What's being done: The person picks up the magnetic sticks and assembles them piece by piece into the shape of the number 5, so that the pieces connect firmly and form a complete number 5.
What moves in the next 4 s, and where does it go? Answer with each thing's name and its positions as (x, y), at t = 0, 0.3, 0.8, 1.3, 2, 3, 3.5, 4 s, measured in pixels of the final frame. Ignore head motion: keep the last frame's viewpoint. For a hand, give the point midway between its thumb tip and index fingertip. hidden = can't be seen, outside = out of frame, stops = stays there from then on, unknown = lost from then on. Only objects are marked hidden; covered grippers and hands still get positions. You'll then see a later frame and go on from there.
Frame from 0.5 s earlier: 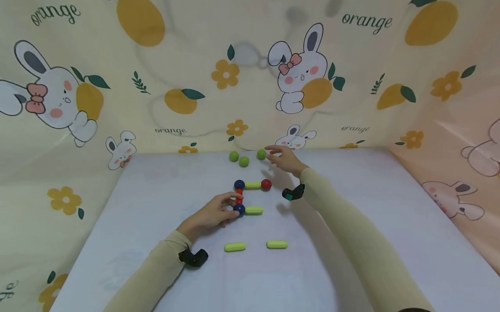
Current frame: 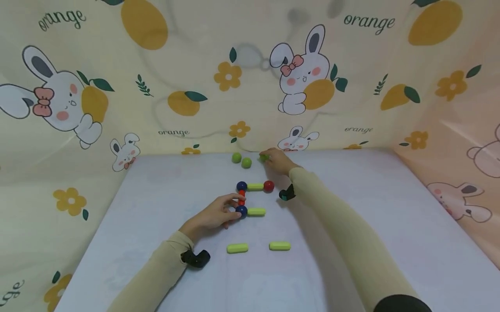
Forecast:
green magnetic ball: (264, 157) (271, 157) (278, 161) (282, 171) (280, 186) (274, 208) stops
right hand: (268, 158) (273, 161) (281, 163) (284, 172) (282, 185) (278, 209) stops

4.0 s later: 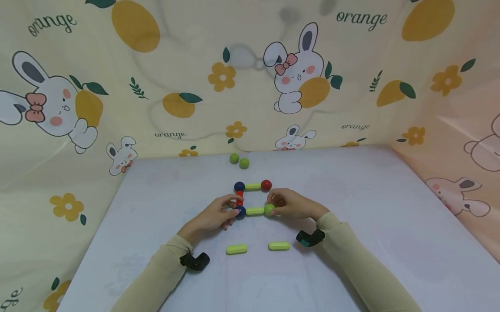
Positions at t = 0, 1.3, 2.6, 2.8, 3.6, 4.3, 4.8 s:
lime green magnetic stick: (279, 246) (279, 246) (279, 246) (279, 246) (274, 241) (278, 231) (275, 227)
right hand: (273, 209) (273, 209) (276, 214) (278, 228) (273, 242) (279, 226) (277, 211)

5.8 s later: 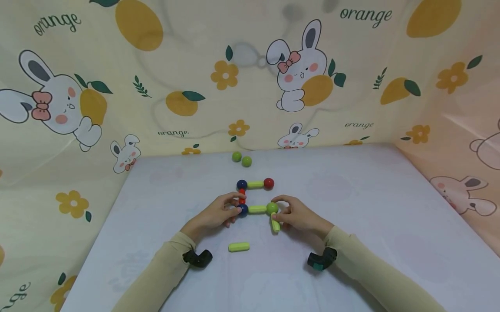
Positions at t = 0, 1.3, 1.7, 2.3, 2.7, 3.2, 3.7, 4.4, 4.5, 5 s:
green magnetic ball: (246, 161) (246, 161) (246, 161) (246, 161) (247, 161) (242, 167) (238, 164) (258, 192) (262, 199) (270, 217)
left hand: (248, 204) (236, 191) (240, 176) (246, 163) (254, 160) (250, 169) (246, 163) (266, 191) (270, 198) (277, 218)

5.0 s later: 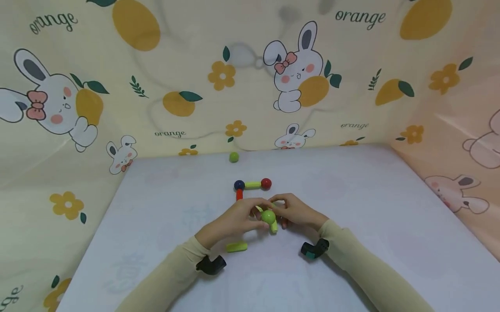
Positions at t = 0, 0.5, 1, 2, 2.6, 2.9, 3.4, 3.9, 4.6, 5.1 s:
green magnetic ball: (268, 217) (274, 231) (274, 238) stops
lime green magnetic stick: (237, 247) (237, 247) (237, 247) (237, 247) (237, 247) (237, 247) (236, 247) (237, 243) (247, 238) (255, 240)
left hand: (275, 217) (282, 233) (282, 237) (276, 224) (251, 220) (244, 225) (241, 245) (241, 244) (253, 239) (260, 242)
right hand: (272, 208) (273, 209) (272, 208) (274, 206) (278, 225) (278, 237) stops

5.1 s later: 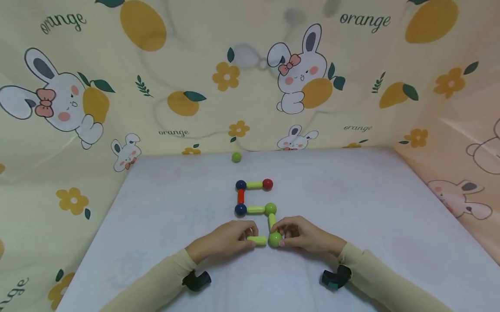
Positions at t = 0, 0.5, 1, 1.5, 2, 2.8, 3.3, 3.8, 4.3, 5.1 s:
green magnetic ball: (236, 157) (236, 157) (236, 157) (236, 157) (236, 157) (236, 157) (238, 157) (232, 163) (224, 166) (234, 209)
left hand: (261, 242) (263, 243) (263, 242) (262, 236) (242, 183) (235, 160) (244, 157) (240, 165) (233, 166) (243, 211)

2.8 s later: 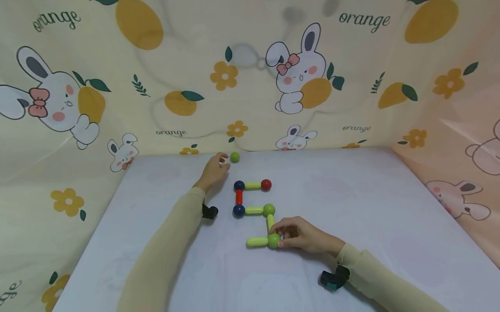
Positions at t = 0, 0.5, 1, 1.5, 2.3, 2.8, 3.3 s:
green magnetic ball: (234, 157) (236, 157) (230, 164) (222, 167) (231, 210) (235, 230) (241, 241)
left hand: (234, 161) (242, 157) (238, 165) (231, 166) (241, 212) (244, 235) (249, 245)

